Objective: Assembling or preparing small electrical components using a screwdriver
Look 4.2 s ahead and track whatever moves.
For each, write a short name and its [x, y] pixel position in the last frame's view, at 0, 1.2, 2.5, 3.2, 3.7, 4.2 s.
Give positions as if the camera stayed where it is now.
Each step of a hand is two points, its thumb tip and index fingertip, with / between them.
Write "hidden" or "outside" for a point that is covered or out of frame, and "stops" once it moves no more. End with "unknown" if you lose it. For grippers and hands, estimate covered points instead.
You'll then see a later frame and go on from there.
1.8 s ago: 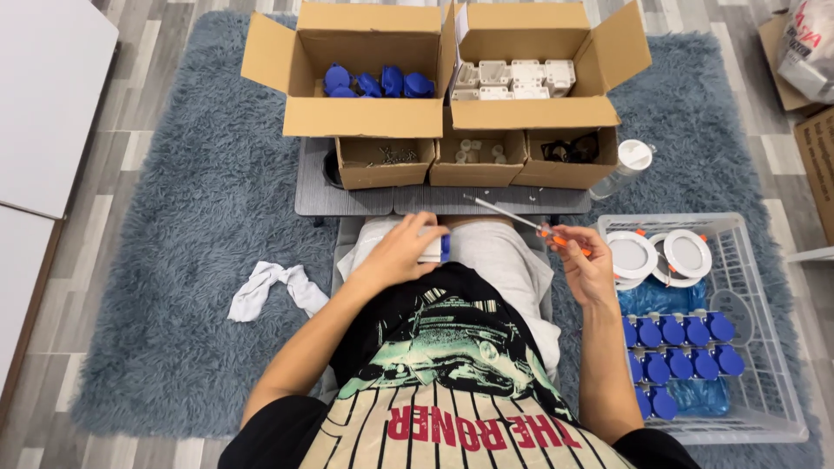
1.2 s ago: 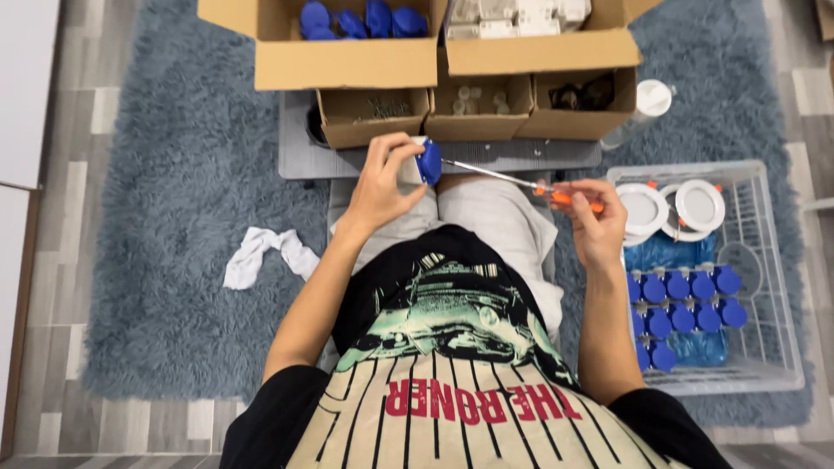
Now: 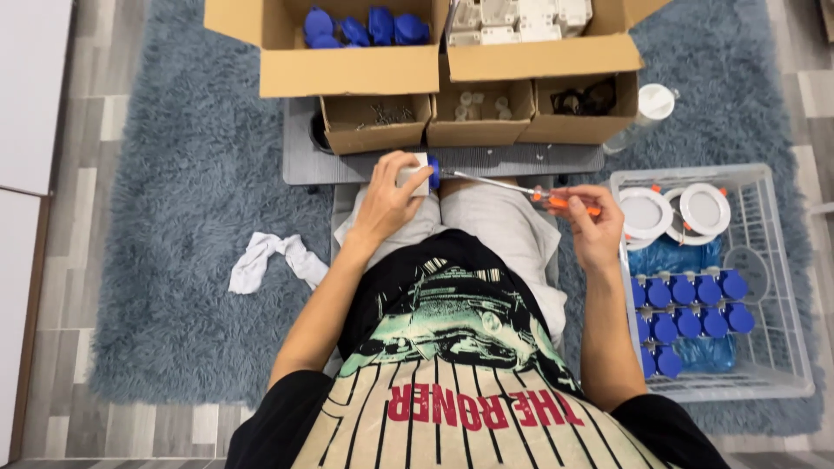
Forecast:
orange-handled screwdriver: [528, 191] [523, 198] [472, 252] stops
blue capped socket: [433, 172] [431, 177] [426, 152] [429, 158] stops
left hand: [423, 186]/[433, 169] [427, 188]/[430, 184] [435, 174]/[436, 172] [431, 212]/[434, 198] [433, 211]/[433, 204] [422, 222]/[431, 223]
right hand: [575, 198]/[573, 189] [566, 200]/[564, 192] [508, 235]/[500, 229] stops

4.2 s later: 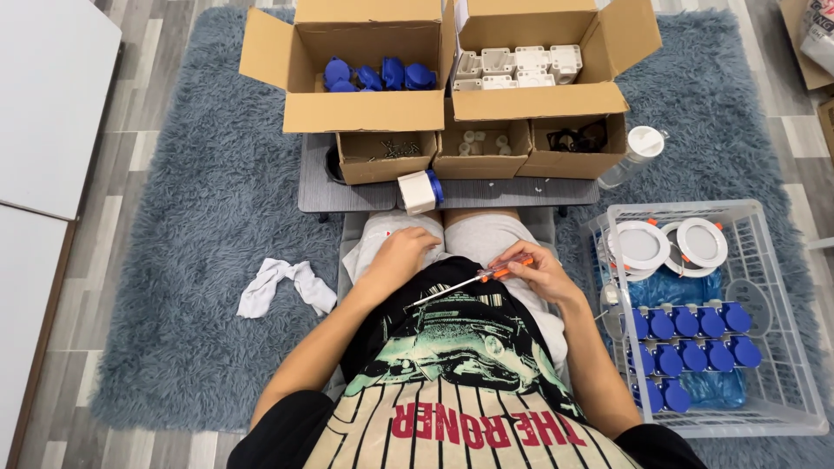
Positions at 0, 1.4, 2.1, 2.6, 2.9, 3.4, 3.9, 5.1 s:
orange-handled screwdriver: [476, 278] [476, 270] [517, 221] [522, 220] [517, 219] [510, 219] stops
blue capped socket: [435, 188] [434, 184] [440, 204] [440, 200] stops
white socket housing: [416, 193] [419, 191] [422, 210] [426, 201] [425, 201] [422, 196] stops
left hand: [427, 246]/[435, 247] [436, 231]/[442, 195] [430, 224]/[435, 189] [432, 209]/[444, 189] [440, 211]/[439, 193] stops
right hand: [509, 262]/[502, 256] [514, 256]/[506, 249] [564, 225]/[563, 216] [568, 220]/[566, 214] [561, 219]/[560, 213] [541, 228]/[543, 214] [544, 217]/[537, 212] [543, 223]/[535, 218]

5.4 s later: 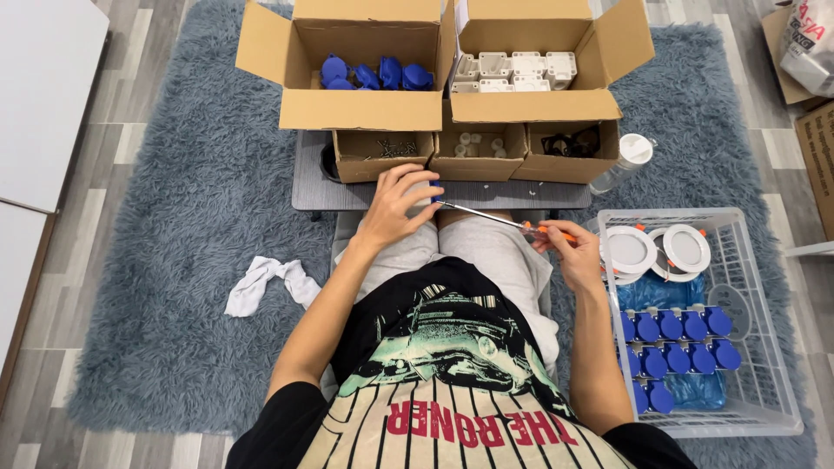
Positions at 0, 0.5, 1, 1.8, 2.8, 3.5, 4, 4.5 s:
orange-handled screwdriver: [513, 224] [522, 221] [525, 211] [522, 220] [516, 223] [512, 226] stops
left hand: [439, 203]/[443, 192] [410, 167]/[413, 168] [438, 215]/[441, 193] [439, 217]/[440, 197] [441, 211]/[441, 201] stops
right hand: [550, 226]/[542, 220] [559, 224]/[548, 218] [561, 226]/[556, 213] [568, 222]/[561, 215] [559, 222]/[551, 216] [540, 229]/[540, 220] [544, 221]/[537, 219] [546, 220]/[534, 219]

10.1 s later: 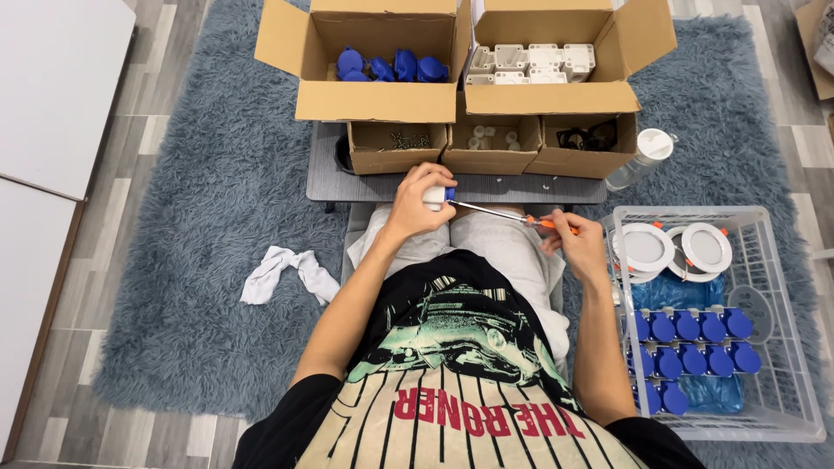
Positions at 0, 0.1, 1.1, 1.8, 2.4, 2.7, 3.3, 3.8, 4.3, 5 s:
orange-handled screwdriver: [521, 219] [521, 218] [529, 212] [533, 210] [528, 216] [500, 227] [471, 246] [472, 238] stops
blue capped socket: [450, 197] [450, 198] [454, 197] [453, 191] [456, 190] [456, 190] [450, 200] [447, 191] [468, 228] [437, 226]
white socket housing: [434, 197] [434, 198] [437, 197] [435, 196] [434, 191] [434, 191] [436, 205] [433, 206] [449, 231] [451, 201]
left hand: [448, 206]/[456, 186] [448, 206]/[456, 186] [456, 205]/[460, 185] [459, 199]/[460, 183] [424, 148]/[432, 141] [435, 164]/[439, 153] [450, 221]/[459, 189] [465, 214]/[464, 175] [489, 256]/[472, 217] [453, 243]/[440, 213]
right hand: [555, 212]/[545, 215] [553, 216]/[547, 217] [570, 212]/[556, 214] [567, 219]/[563, 213] [559, 221]/[553, 215] [522, 234]/[518, 227] [491, 262]/[487, 251] [494, 249]/[491, 238] [478, 246]/[482, 234] [536, 215]/[536, 219]

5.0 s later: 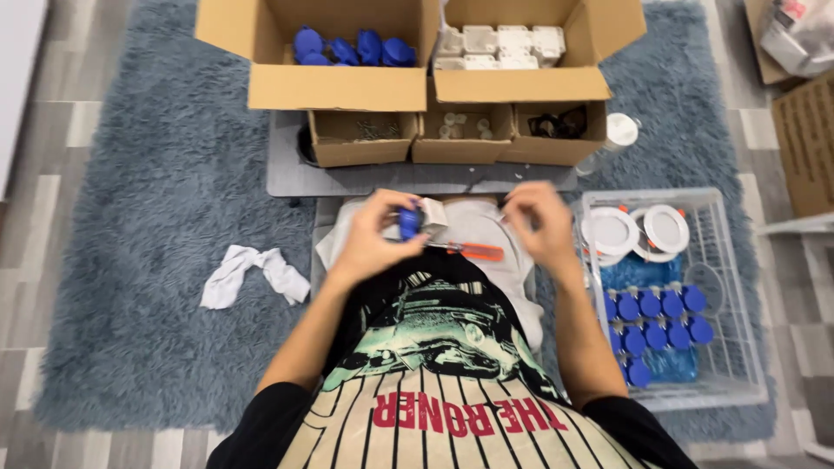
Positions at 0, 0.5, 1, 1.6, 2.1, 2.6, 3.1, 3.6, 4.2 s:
blue capped socket: [409, 223] [377, 214] [362, 205] [357, 219] [350, 221] [362, 215] [362, 196] [353, 211] [361, 213]
left hand: [426, 239]/[411, 208] [353, 192]/[378, 192] [335, 187]/[364, 184] [374, 211]/[376, 202] [370, 210]/[368, 206] [388, 215]/[380, 201] [365, 186]/[380, 177] [368, 207]/[364, 183] [373, 210]/[357, 206]
right hand: [509, 205]/[509, 209] [568, 140]/[569, 138] [460, 258]/[461, 245] [468, 260]/[464, 246] [470, 264]/[465, 251] [475, 259]/[479, 245] [478, 251]/[481, 237] [469, 264]/[471, 250] [467, 264]/[470, 250]

